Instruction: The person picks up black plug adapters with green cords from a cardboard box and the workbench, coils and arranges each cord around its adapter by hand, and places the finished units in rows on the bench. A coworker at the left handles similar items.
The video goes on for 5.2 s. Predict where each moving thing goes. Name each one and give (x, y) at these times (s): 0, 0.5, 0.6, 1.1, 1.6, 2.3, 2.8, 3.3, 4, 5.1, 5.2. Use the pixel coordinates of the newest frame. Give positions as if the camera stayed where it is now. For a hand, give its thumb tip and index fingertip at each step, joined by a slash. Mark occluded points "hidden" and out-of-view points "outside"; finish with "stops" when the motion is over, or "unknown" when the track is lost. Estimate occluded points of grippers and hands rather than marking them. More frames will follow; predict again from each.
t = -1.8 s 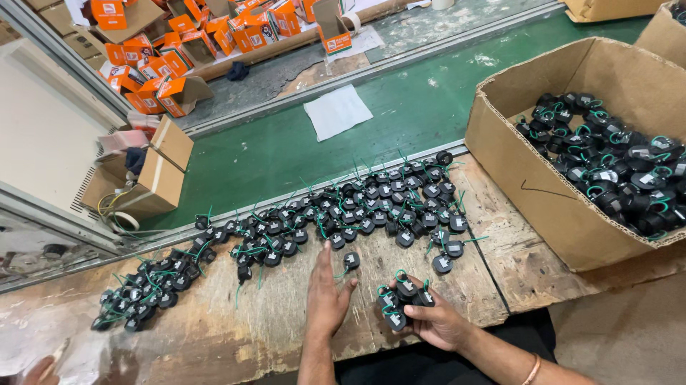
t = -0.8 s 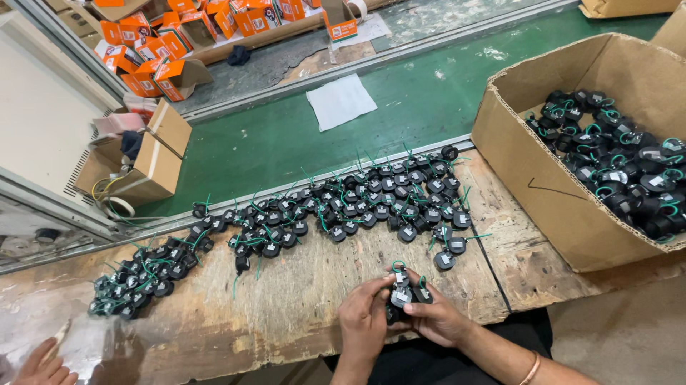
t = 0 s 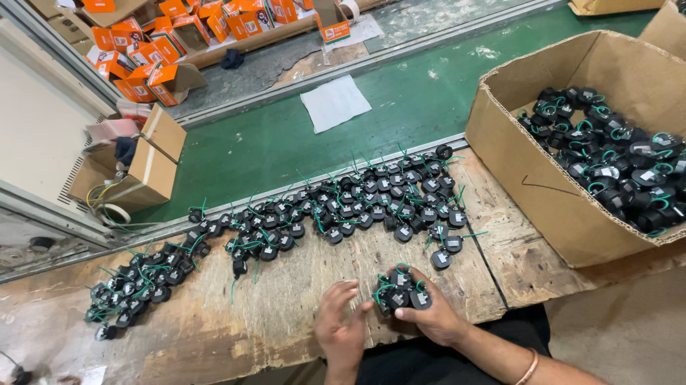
cluster of black adapters with green cords: (263, 230) (263, 230) (263, 230) (263, 230) (263, 230) (263, 230) (263, 230) (263, 230) (282, 246) (319, 264) (319, 264)
left hand: (366, 304)/(355, 293) (385, 296)/(378, 291) (380, 296)/(373, 290) (390, 301)/(383, 296) (302, 294)/(297, 284) (319, 288)/(307, 279) (223, 236)/(181, 232) (219, 208)/(174, 190) (302, 234)/(267, 213) (135, 265)/(92, 275) (141, 255)/(105, 262)
right hand: (397, 312)/(393, 268) (400, 315)/(394, 270) (399, 315)/(394, 271) (395, 321)/(390, 273) (403, 305)/(401, 264) (501, 205)/(516, 163) (395, 329)/(382, 320) (396, 329)/(388, 322) (391, 364)/(377, 347) (383, 352)/(372, 345) (384, 352)/(372, 344)

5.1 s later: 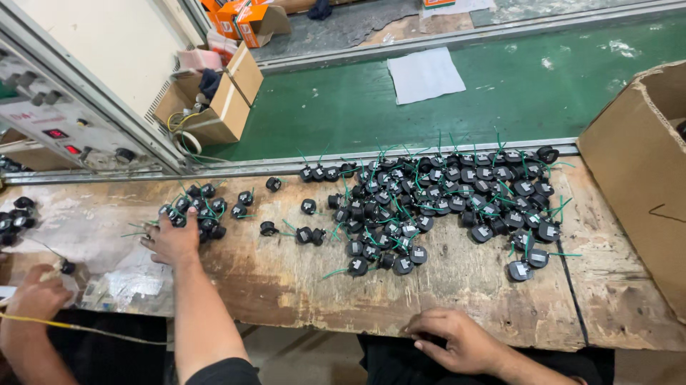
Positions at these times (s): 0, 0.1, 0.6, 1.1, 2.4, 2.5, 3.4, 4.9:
cluster of black adapters with green cords: (189, 217) (189, 217) (341, 220) (359, 229) hidden hidden hidden hidden
bunch of black adapters with green cords: hidden hidden hidden hidden (427, 305) (442, 313) (442, 313) (449, 315)
left hand: (199, 197)/(161, 196) (205, 188)/(173, 187) (361, 198)/(343, 173) (372, 197)/(358, 171) (423, 296)/(422, 287) (438, 297)/(445, 291) (429, 319)/(437, 306) (364, 279)/(355, 268)
right hand: (418, 345)/(408, 334) (419, 345)/(409, 334) (414, 349)/(404, 335) (411, 344)/(402, 329) (432, 332)/(421, 291) (426, 324)/(422, 286) (428, 327)/(434, 301) (431, 324)/(424, 292)

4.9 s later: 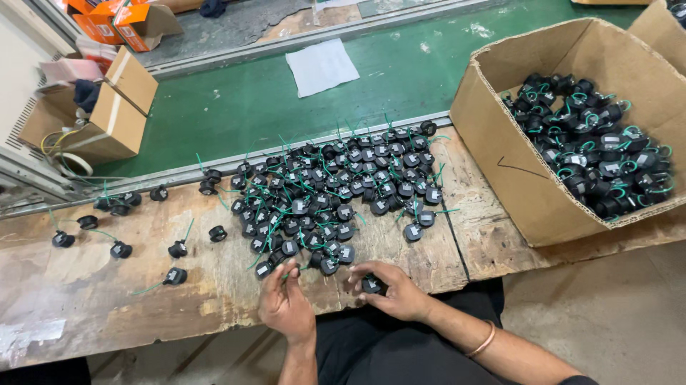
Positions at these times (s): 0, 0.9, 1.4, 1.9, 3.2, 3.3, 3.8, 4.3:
bunch of black adapters with green cords: (373, 284) (374, 299) (373, 292) (377, 286) (374, 296) (378, 290) (388, 288) (383, 292)
black adapter with green cord: hidden hidden (317, 277) (299, 270) (371, 300) (379, 292) (389, 290) (386, 293)
black adapter with green cord: hidden hidden hidden (328, 268) (328, 268) (328, 268) (299, 267) (367, 293)
left hand: (291, 269)/(281, 261) (373, 288)/(357, 288) (327, 268)/(318, 265) (308, 271)/(296, 262) (364, 289)/(349, 288) (340, 279)/(332, 281) (308, 268)/(294, 255) (365, 281)/(367, 274)
right hand: (359, 297)/(348, 269) (366, 312)/(356, 289) (360, 305)/(352, 302) (360, 296)/(358, 289) (363, 315)/(361, 291) (367, 309)/(368, 288) (364, 305)/(372, 291) (360, 310)/(361, 283)

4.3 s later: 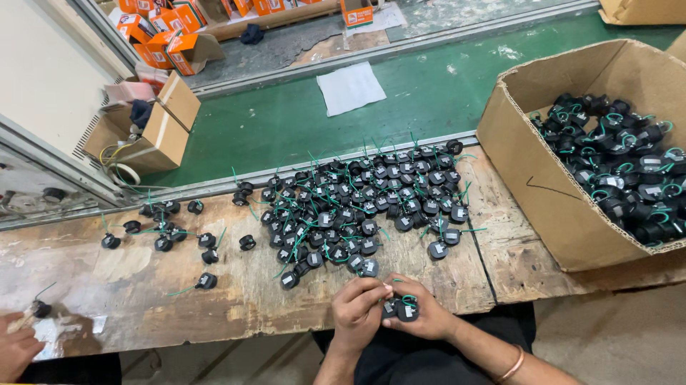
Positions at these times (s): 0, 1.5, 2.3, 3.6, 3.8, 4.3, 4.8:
bunch of black adapters with green cords: (404, 309) (414, 284) (410, 281) (412, 273) (410, 278) (407, 281) (412, 276)
black adapter with green cord: hidden (315, 262) (394, 289) hidden hidden hidden hidden
black adapter with green cord: hidden hidden hidden (329, 280) (395, 298) (396, 299) (405, 291)
left hand: (387, 297)/(389, 289) (322, 250)/(322, 245) (384, 270)/(384, 265) (327, 278)/(322, 270) (389, 289)/(386, 282) (390, 306)/(381, 294) (346, 283)/(339, 286)
right hand: (380, 326)/(382, 299) (413, 293)/(400, 276) (403, 288)/(390, 264) (410, 279)/(398, 253) (404, 291)/(393, 257) (400, 291)/(396, 262) (414, 276)/(404, 252)

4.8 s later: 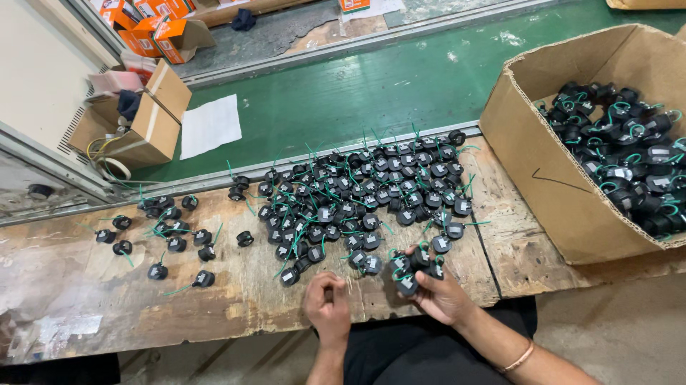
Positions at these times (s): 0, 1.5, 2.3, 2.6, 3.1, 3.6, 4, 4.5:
bunch of black adapters with green cords: hidden (396, 298) (390, 306) (402, 297) (401, 295) (401, 292) (401, 299) (407, 288)
black adapter with green cord: (372, 264) (372, 264) (372, 264) (372, 264) (369, 277) (378, 297) hidden hidden
left hand: (346, 278)/(339, 281) (385, 285)/(392, 280) (392, 295)/(375, 295) (340, 271)/(334, 263) (357, 278)/(365, 264) (369, 282)/(375, 277) (394, 307)/(385, 301) (356, 270)/(353, 253)
right hand: (416, 271)/(405, 246) (388, 307)/(378, 271) (385, 320)/(382, 296) (393, 316)/(390, 295) (396, 306)/(383, 280) (390, 311)/(382, 271) (386, 313)/(384, 294) (395, 299)/(386, 276)

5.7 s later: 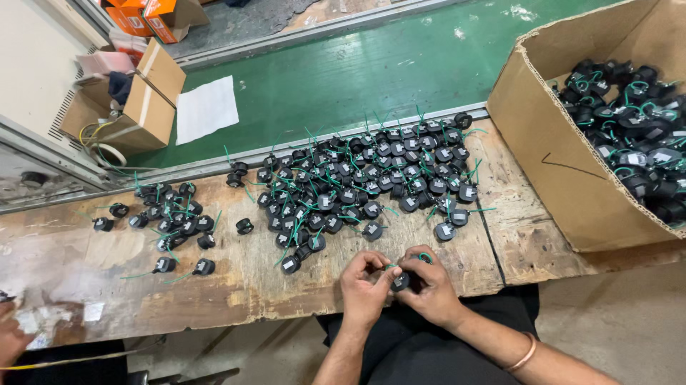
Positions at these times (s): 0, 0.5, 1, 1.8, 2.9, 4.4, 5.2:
bunch of black adapters with green cords: (409, 276) (420, 261) (414, 267) (428, 266) (416, 283) (424, 267) (428, 249)
black adapter with green cord: (400, 281) (421, 262) hidden hidden hidden hidden hidden
black adapter with green cord: (372, 231) (372, 231) (372, 231) (374, 230) (402, 285) hidden hidden
left hand: (398, 268)/(382, 266) (361, 237)/(348, 223) (408, 273)/(395, 267) (366, 234)/(362, 225) (391, 268)/(379, 261) (402, 265)/(387, 262) (353, 211)/(342, 200)
right hand: (393, 290)/(398, 266) (404, 276)/(411, 250) (394, 284)/(394, 260) (411, 278)/(420, 266) (401, 302)/(394, 276) (413, 278)/(404, 251) (428, 257)/(420, 232)

